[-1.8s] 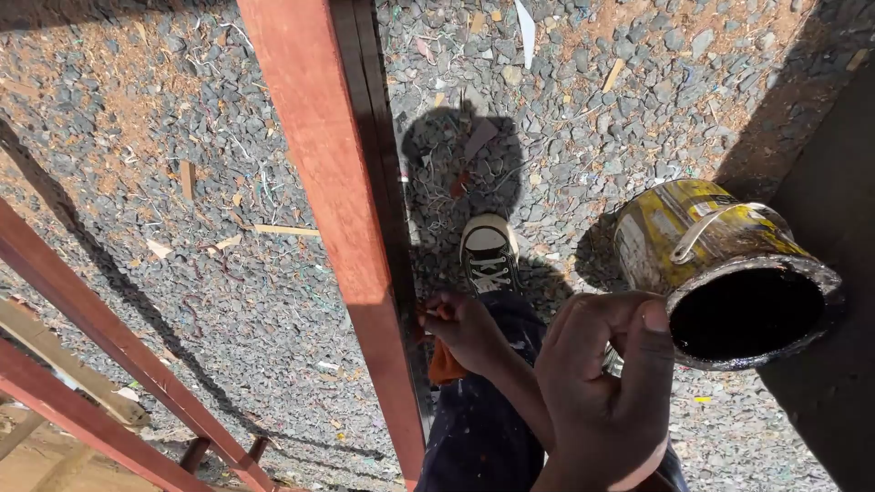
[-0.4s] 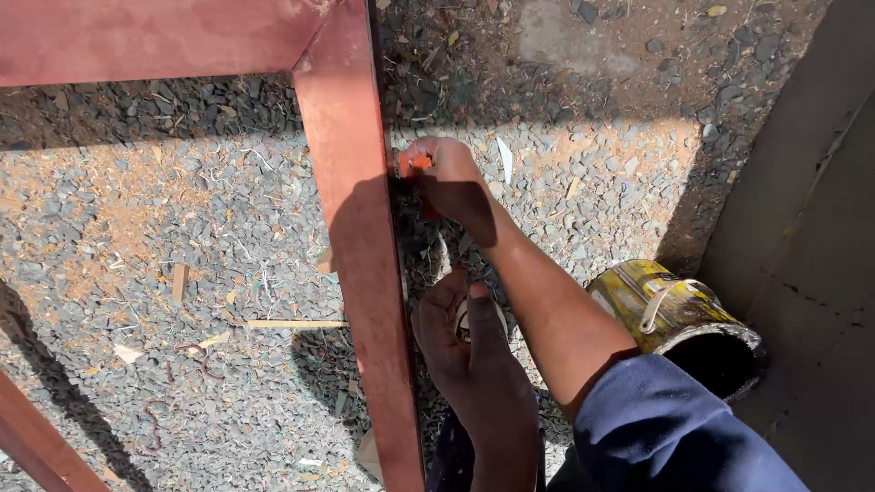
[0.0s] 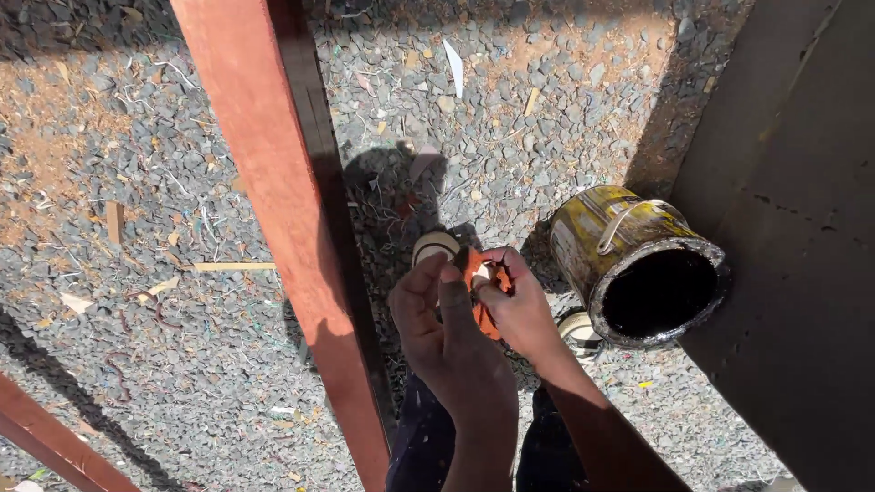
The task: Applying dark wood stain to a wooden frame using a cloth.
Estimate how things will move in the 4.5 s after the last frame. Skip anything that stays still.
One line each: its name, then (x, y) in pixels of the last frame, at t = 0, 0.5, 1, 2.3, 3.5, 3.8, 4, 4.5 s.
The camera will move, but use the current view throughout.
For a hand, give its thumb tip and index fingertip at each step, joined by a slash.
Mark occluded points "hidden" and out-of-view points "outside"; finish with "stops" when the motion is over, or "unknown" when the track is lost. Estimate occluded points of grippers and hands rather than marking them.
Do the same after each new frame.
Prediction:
yellow wood stain can with white handle: (638, 267) (638, 267) (638, 267) (638, 267) outside outside outside outside
orange cloth with dark sponge pad: (487, 287) (639, 280) (620, 254) (688, 325) outside outside outside outside
left hand: (445, 280)/(444, 264) (568, 320)/(560, 307) (569, 323)/(564, 310) (589, 239)/(583, 224) outside outside outside unknown
right hand: (481, 284)/(477, 262) (640, 275)/(651, 257) (633, 255)/(634, 246) (686, 322)/(692, 315) outside unknown

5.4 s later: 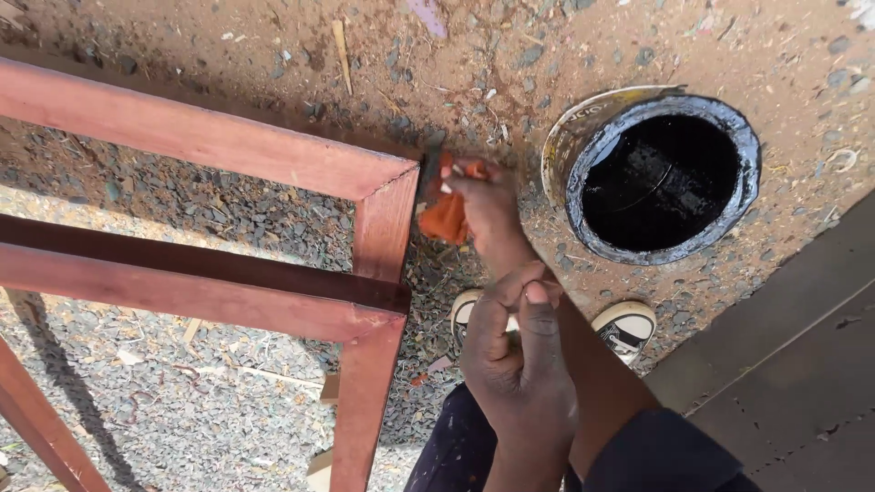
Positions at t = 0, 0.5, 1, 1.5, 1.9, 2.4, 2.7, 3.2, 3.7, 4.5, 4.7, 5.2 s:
orange cloth with dark sponge pad: (444, 202) (439, 150) (452, 133) (409, 350) (421, 297) (451, 306) (420, 378) (434, 342) (408, 278) (663, 208) (634, 163) (627, 158)
left hand: (532, 292)/(538, 270) (468, 279)/(480, 253) (542, 321)/(548, 294) (578, 334)/(581, 314) (589, 329)/(593, 309) (566, 360)/(569, 333) (587, 385)/(592, 366) (610, 373)/(610, 348) (522, 359)/(527, 321) (484, 318)/(499, 301) (501, 313)/(510, 298) (503, 307)/(516, 293)
right hand: (446, 175)/(450, 168) (432, 139)/(403, 142) (447, 115)/(435, 101) (399, 339)/(400, 337) (417, 277)/(415, 280) (431, 297)/(429, 291) (403, 378)/(404, 370) (425, 318)/(427, 310) (418, 268)/(385, 273) (660, 211)/(665, 175) (639, 153)/(641, 145) (644, 155)/(641, 143)

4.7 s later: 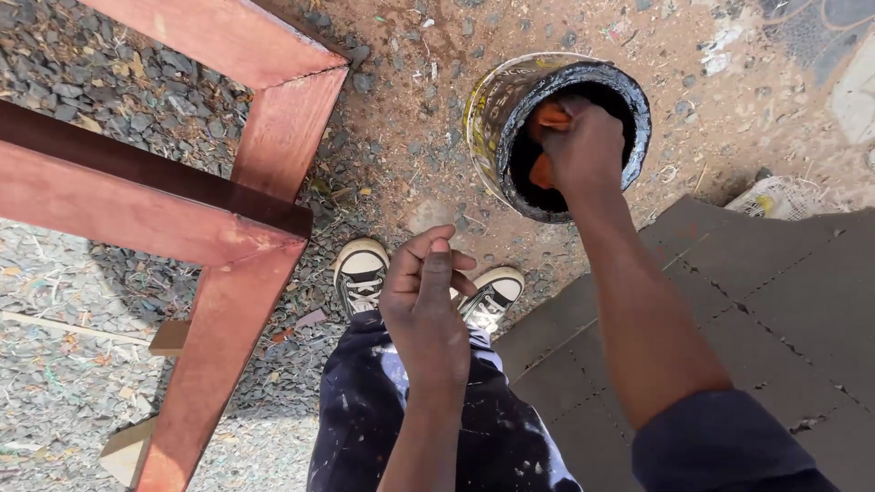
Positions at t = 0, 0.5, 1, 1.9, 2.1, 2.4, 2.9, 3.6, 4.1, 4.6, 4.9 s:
yellow wood stain can with white handle: (558, 137) (558, 137) (558, 137) (541, 143) (538, 141) (541, 96) outside outside outside stops
orange cloth with dark sponge pad: (550, 137) (540, 133) (559, 165) (636, 257) (653, 276) (702, 307) outside hidden hidden outside (401, 17)
left hand: (438, 246)/(448, 231) (438, 240)/(451, 229) (509, 231)/(478, 211) (466, 147)/(463, 148) (467, 151)/(470, 121) (476, 214)/(460, 136) outside unknown
right hand: (557, 128)/(557, 122) (555, 133)/(553, 123) (548, 151)/(552, 139) (641, 236)/(617, 218) (659, 256)/(633, 238) (717, 287)/(669, 256) outside unknown

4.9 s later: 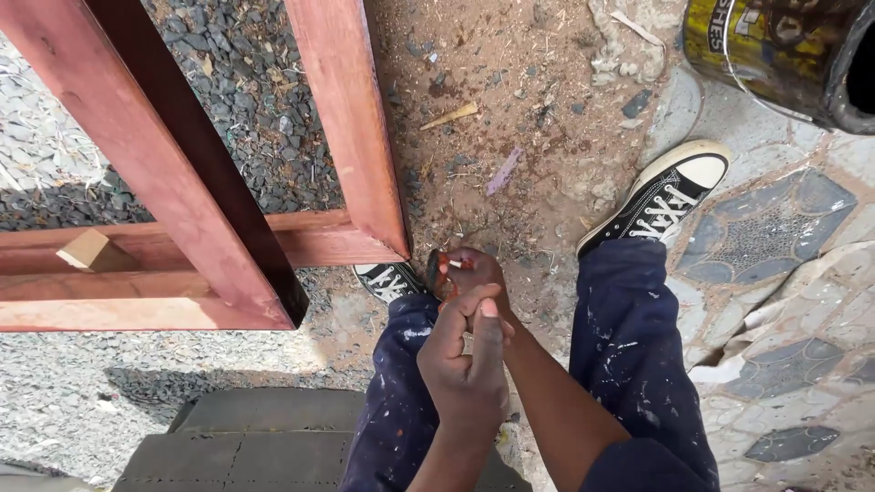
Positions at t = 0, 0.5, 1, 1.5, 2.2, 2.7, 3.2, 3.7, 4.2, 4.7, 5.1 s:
orange cloth with dark sponge pad: (442, 273) (405, 110) (412, 168) (395, 63) (247, 131) (306, 315) (227, 43) (402, 297) outside (820, 21) outside
left hand: (487, 307)/(498, 289) (299, 250)/(318, 246) (297, 225)/(318, 209) (296, 214)/(319, 202) (133, 368)/(168, 350) (101, 398)/(131, 378) (65, 389)/(94, 365) (230, 345)/(251, 333) outside outside outside
right hand: (440, 266)/(441, 262) (396, 94)/(392, 84) (408, 149)/(407, 142) (387, 51)/(382, 43) (223, 132)/(219, 110) (297, 306)/(300, 304) (225, 30)/(224, 48) (403, 298)/(402, 255) outside (841, 3)/(847, 12) outside

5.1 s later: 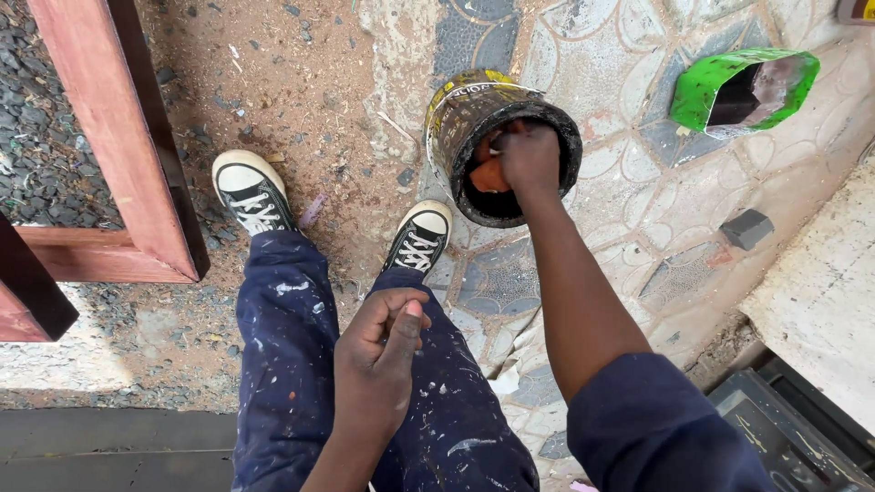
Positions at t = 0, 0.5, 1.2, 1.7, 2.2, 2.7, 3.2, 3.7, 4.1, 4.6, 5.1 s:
orange cloth with dark sponge pad: (489, 161) (507, 179) (297, 144) (156, 37) outside (185, 162) (176, 116) (358, 158) (498, 158) (490, 159) (509, 176)
left hand: (413, 306)/(427, 299) (398, 289)/(413, 286) (337, 163)/(338, 221) outside/(170, 28) outside (192, 18)/(206, 82) (135, 3)/(154, 79) (229, 119)/(262, 154) (402, 205)/(413, 203) (406, 208)/(416, 209) (416, 208)/(426, 185)
right hand: (503, 149)/(519, 146) (509, 168)/(506, 158) (293, 134)/(296, 135) (151, 20)/(156, 10) outside (181, 138)/(178, 133) (178, 91)/(161, 108) (354, 164)/(361, 124) (506, 145)/(505, 138) (511, 137)/(510, 152) (503, 164)/(497, 154)

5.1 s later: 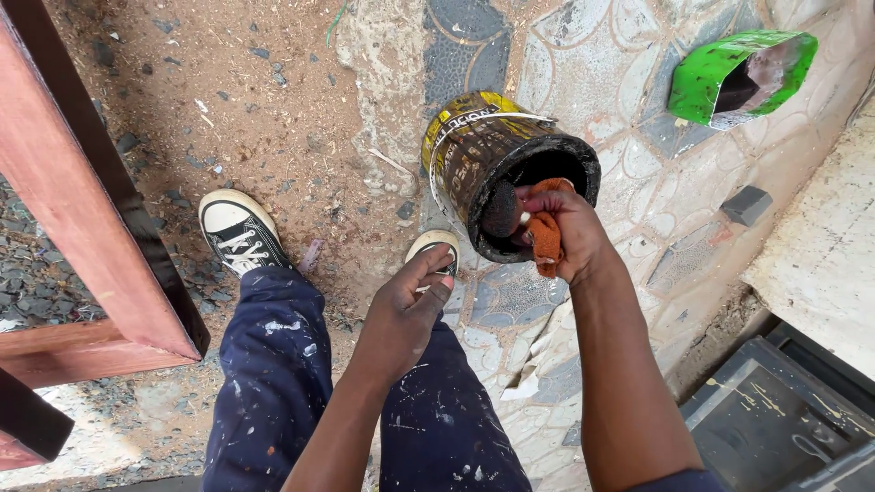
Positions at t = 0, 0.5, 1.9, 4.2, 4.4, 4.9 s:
orange cloth with dark sponge pad: (530, 219) (542, 227) outside hidden outside hidden
left hand: (446, 283)/(448, 248) (375, 242)/(394, 222) unknown
right hand: (524, 208)/(513, 195) (534, 206)/(527, 203) outside unknown

